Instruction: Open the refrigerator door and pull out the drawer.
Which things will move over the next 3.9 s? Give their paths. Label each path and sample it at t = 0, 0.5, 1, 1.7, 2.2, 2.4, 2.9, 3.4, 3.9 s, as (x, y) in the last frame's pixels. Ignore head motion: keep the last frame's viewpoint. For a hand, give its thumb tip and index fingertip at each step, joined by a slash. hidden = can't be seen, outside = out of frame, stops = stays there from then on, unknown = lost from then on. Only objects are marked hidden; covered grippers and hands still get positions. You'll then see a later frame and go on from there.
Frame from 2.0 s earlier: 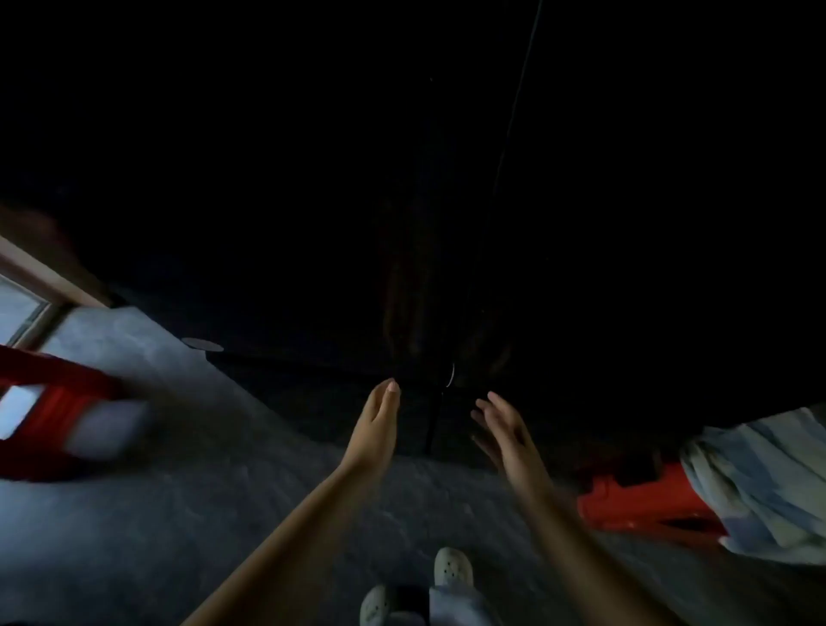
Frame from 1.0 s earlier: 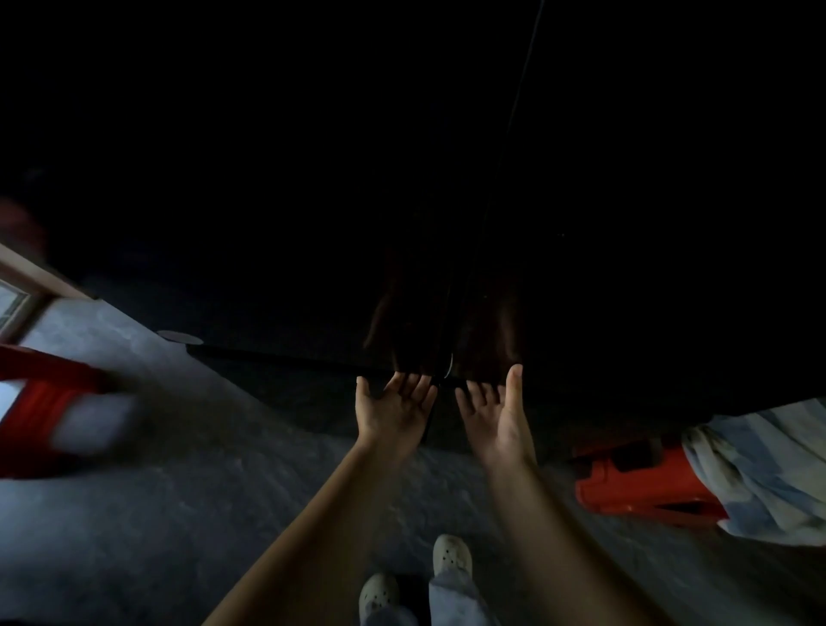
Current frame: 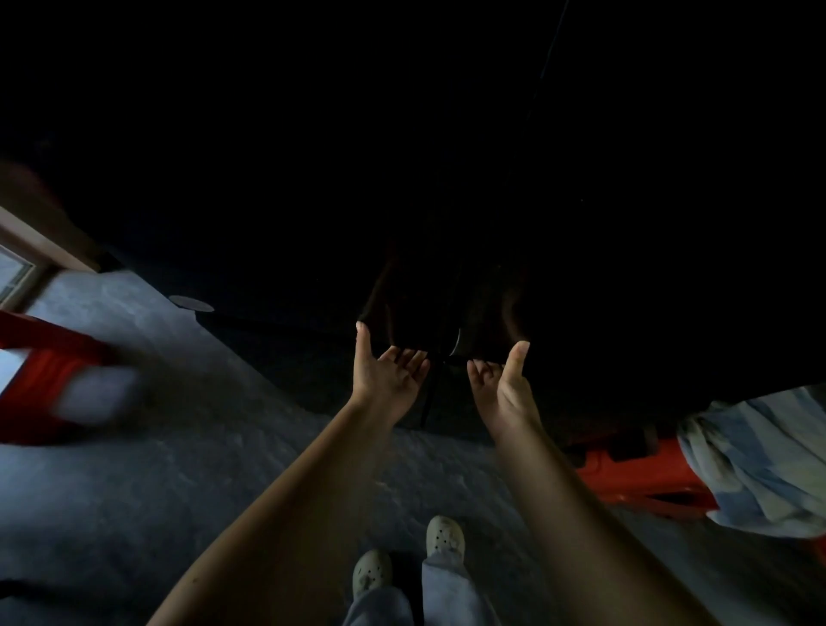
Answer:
black refrigerator door: (284, 161) (278, 163) (283, 168) (225, 186) (195, 239) (191, 232) (62, 397) (96, 272) outside
black refrigerator door: (665, 194) (675, 193) (704, 209) (748, 230) (784, 314) (781, 283) outside stops
left hand: (367, 323)/(417, 340) (365, 325)/(414, 346) (359, 334)/(409, 356) (346, 381)/(397, 386) (305, 435)/(358, 438) (290, 455)/(338, 453) (404, 580)/(404, 522) (366, 575)/(332, 500) outside/(246, 563)
right hand: (531, 343)/(488, 355) (528, 348)/(490, 359) (536, 382)/(497, 385) (540, 418)/(507, 416) (558, 454)/(516, 451) (559, 458)/(518, 452) (435, 529)/(431, 481) (386, 493)/(385, 411) (327, 574)/(320, 492)

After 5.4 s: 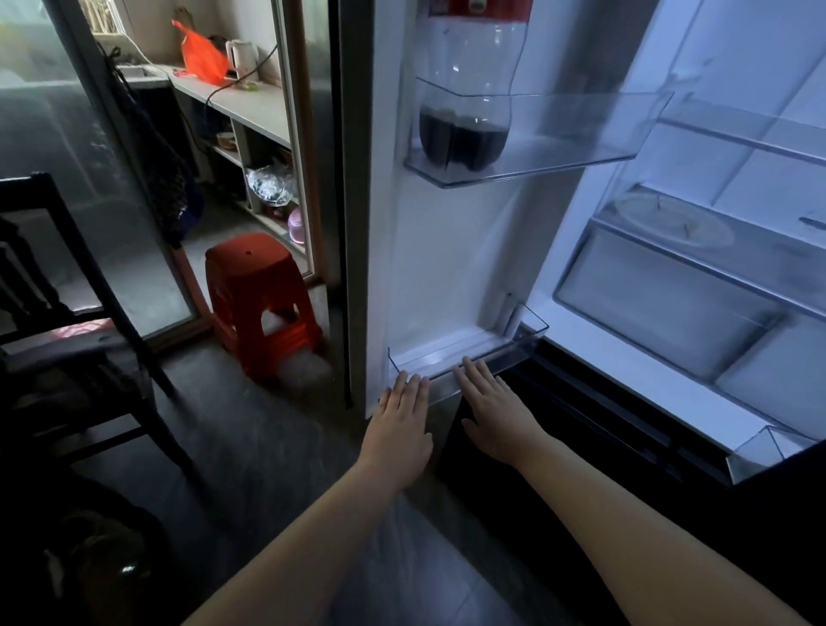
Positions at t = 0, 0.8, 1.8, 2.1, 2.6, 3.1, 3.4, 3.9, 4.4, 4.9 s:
black refrigerator door: (471, 194) (456, 186) (515, 290) stops
black refrigerator door: (781, 529) (781, 529) (781, 529) (781, 529) outside outside outside outside outside outside
left hand: (432, 422)/(424, 369) (381, 375)/(369, 317) (588, 378)/(594, 328) (636, 397)/(656, 356) (703, 423)/(750, 404) (763, 479)/(822, 484) (788, 543)/outside outside outside outside
right hand: (463, 412)/(458, 359) (411, 370)/(408, 323) (616, 389)/(642, 345) (680, 402)/(720, 368) (699, 437)/(758, 425) (736, 497)/(797, 491) (797, 566)/outside outside outside outside

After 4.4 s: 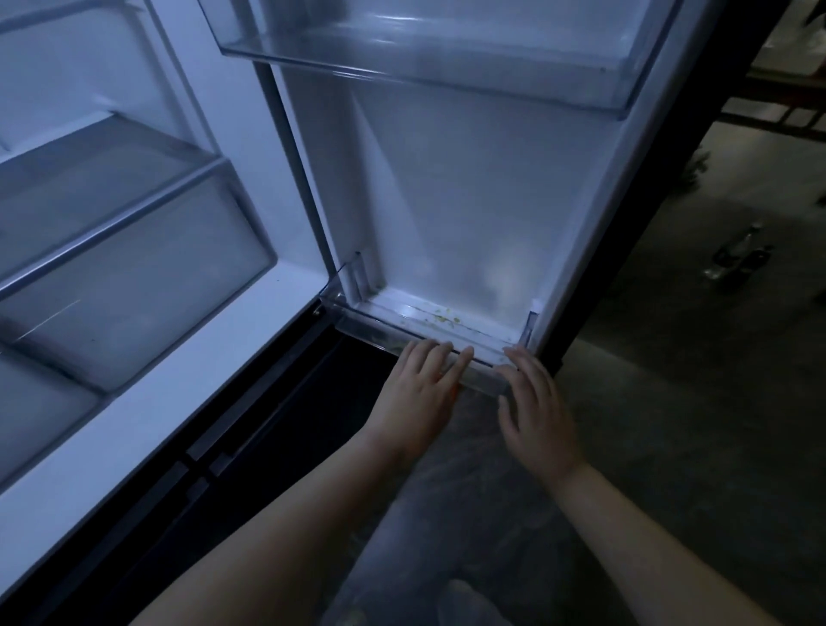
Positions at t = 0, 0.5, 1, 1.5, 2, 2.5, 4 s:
black refrigerator door: (471, 181) (461, 163) (454, 151) (450, 146) (387, 268) stops
left hand: (451, 397)/(463, 350) (482, 370)/(498, 312) (521, 336)/(524, 269) (525, 326)/(528, 268) (412, 332)/(395, 276) (126, 333)/(79, 280) outside
right hand: (506, 395)/(499, 363) (547, 332)/(540, 312) (548, 291)/(547, 271) (549, 293)/(548, 269) (448, 308)/(442, 266) (185, 307)/(156, 258) (76, 302)/(70, 286)

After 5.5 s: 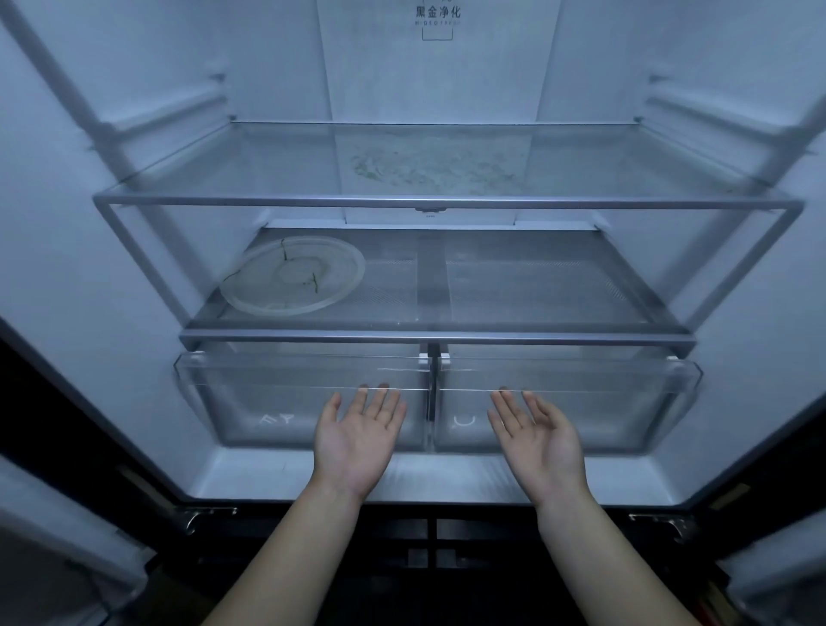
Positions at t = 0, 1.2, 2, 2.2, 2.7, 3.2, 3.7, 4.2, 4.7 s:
clear-front refrigerator drawer: (307, 398) (295, 427) (287, 448) stops
clear-front refrigerator drawer: (565, 400) (590, 449) (599, 468) (600, 463) (584, 463) (584, 463) (584, 463) (584, 463) hidden
left hand: (348, 390)/(375, 383) (341, 477)/(372, 460) (346, 516)/(372, 487) (344, 521)/(371, 489) (413, 496)/(398, 441) (431, 496)/(411, 461) (428, 504)/(409, 448) outside unknown
right hand: (523, 395)/(517, 389) (571, 507)/(539, 464) (578, 533)/(551, 499) (565, 523)/(547, 502) (507, 511)/(508, 456) (509, 510)/(501, 461) (509, 514)/(506, 461) outside unknown

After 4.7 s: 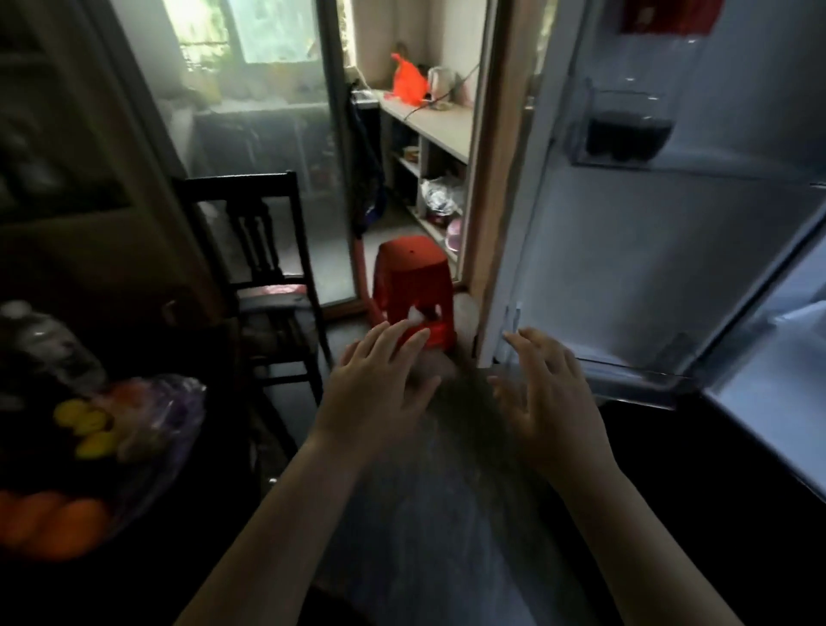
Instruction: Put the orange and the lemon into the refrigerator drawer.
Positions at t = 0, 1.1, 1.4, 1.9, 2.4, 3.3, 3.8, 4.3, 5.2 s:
orange: (75, 527) (75, 527) (75, 527) (75, 527) (75, 527) (87, 518) (49, 480) (91, 340) (417, 282)
yellow lemon: (95, 445) (95, 445) (95, 445) (95, 445) (95, 445) (100, 452) (74, 420) (144, 304) (489, 281)
left hand: (432, 376)/(419, 336) (212, 424)/(166, 424) (182, 457)/(130, 455) (109, 484)/(59, 490) (71, 507)/(42, 522) (120, 509)/(63, 505) (83, 473)/(16, 467) (123, 342)/(67, 318) (437, 312)/(412, 248)
right hand: (487, 383)/(506, 332) (281, 368)/(263, 349) (267, 388)/(241, 364) (172, 413)/(148, 397) (89, 446)/(65, 432) (115, 456)/(80, 452) (87, 430)/(48, 417) (149, 319)/(119, 293) (466, 306)/(478, 249)

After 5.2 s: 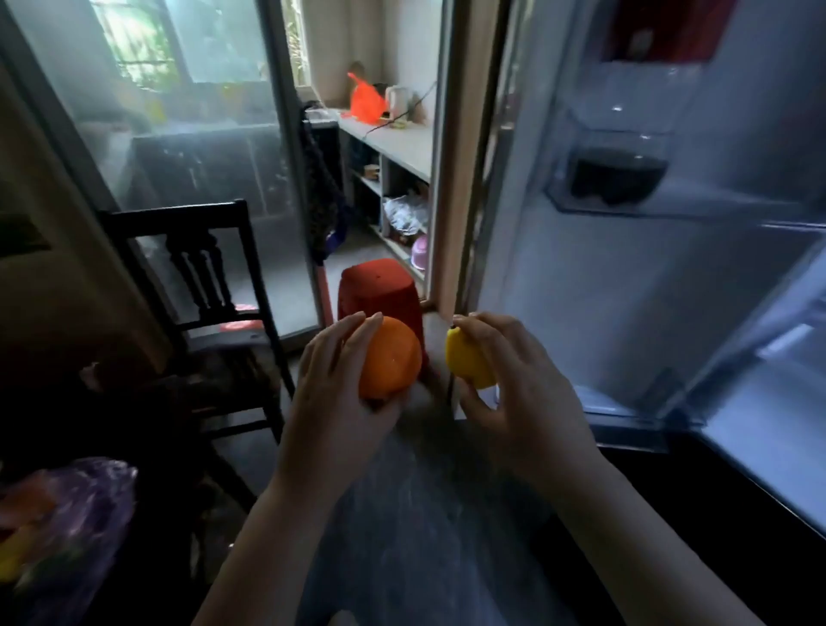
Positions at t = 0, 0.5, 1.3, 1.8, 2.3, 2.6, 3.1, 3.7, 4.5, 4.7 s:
orange: (383, 358) (814, 437) outside outside outside outside outside outside outside outside
yellow lemon: (472, 356) outside outside outside outside outside outside outside outside outside
left hand: (411, 393)/(375, 317) outside outside outside outside outside outside outside outside outside
right hand: (447, 389)/(456, 317) outside outside outside outside outside outside outside outside outside

